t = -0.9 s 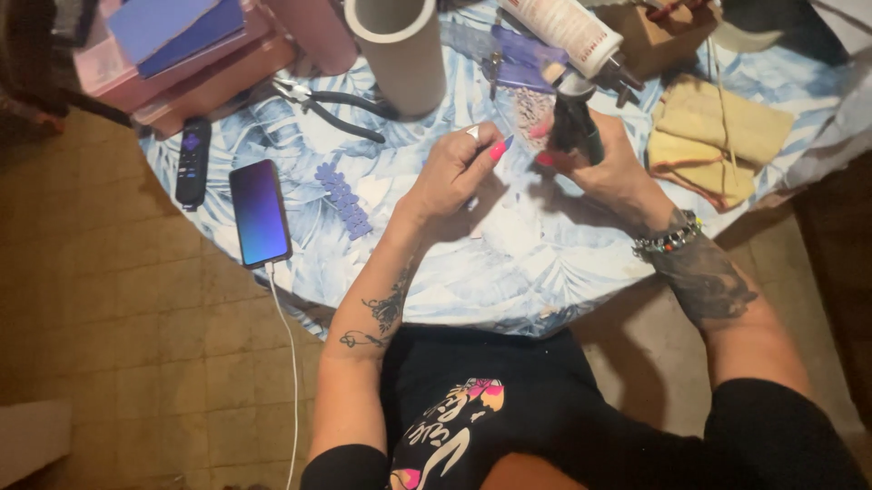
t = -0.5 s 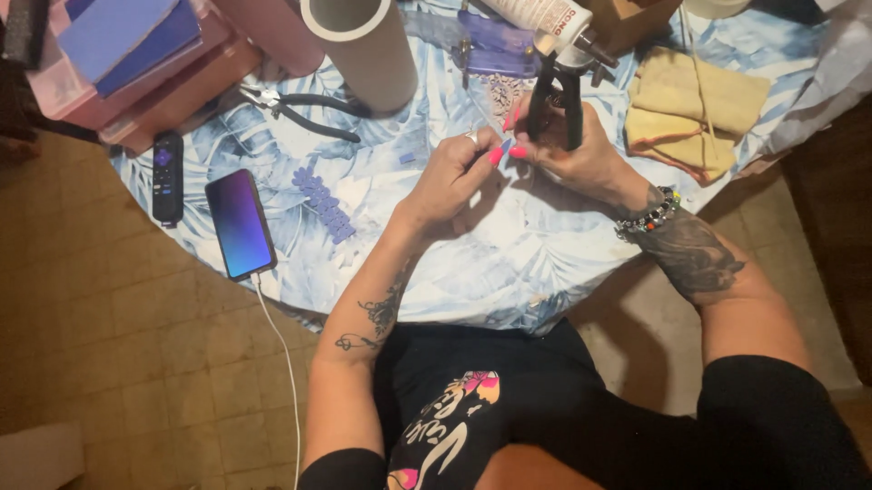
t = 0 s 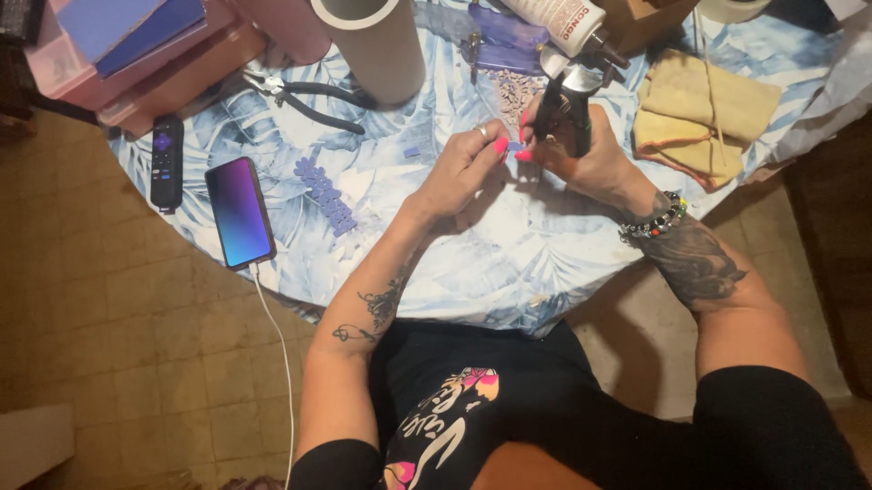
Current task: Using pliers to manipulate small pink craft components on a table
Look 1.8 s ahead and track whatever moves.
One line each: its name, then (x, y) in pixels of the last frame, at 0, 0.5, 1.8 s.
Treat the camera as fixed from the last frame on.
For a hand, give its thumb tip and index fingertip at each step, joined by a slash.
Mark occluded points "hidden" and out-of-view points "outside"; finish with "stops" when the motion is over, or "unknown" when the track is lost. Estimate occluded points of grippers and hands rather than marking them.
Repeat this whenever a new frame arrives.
pliers with dark green and black handles: (567, 97) (556, 113) (503, 107)
small blue craft piece: (515, 146) (515, 149) (414, 204)
left hand: (505, 139)/(499, 163) (510, 133)/(509, 159) (358, 166)/(362, 165)
right hand: (526, 142)/(525, 125) (511, 158)/(516, 134) (486, 191)/(475, 160)

